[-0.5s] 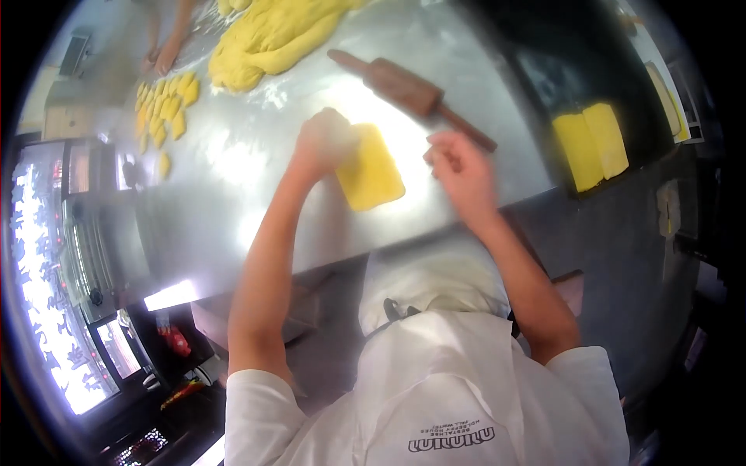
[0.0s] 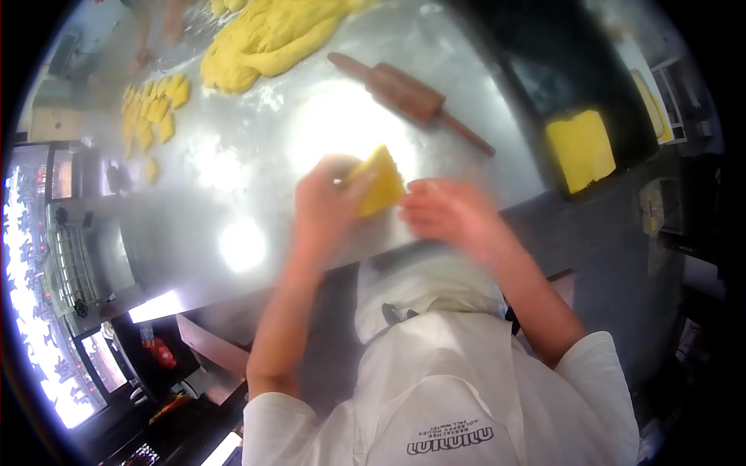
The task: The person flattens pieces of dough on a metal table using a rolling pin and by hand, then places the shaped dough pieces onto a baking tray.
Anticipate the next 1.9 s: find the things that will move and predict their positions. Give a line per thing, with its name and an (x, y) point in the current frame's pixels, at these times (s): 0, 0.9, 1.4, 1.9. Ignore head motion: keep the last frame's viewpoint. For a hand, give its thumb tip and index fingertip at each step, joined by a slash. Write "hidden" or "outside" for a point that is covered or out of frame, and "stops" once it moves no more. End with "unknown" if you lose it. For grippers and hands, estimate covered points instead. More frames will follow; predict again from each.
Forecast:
flat yellow dough sheet: (377, 184) (504, 188) (607, 118) (622, 132)
left hand: (368, 177)/(357, 171) (478, 149)/(483, 153) (605, 89)/(598, 88) (625, 113)/(620, 112)
right hand: (431, 180)/(413, 187) (530, 186)/(512, 165) (620, 133)/(619, 138) (632, 146)/(634, 155)

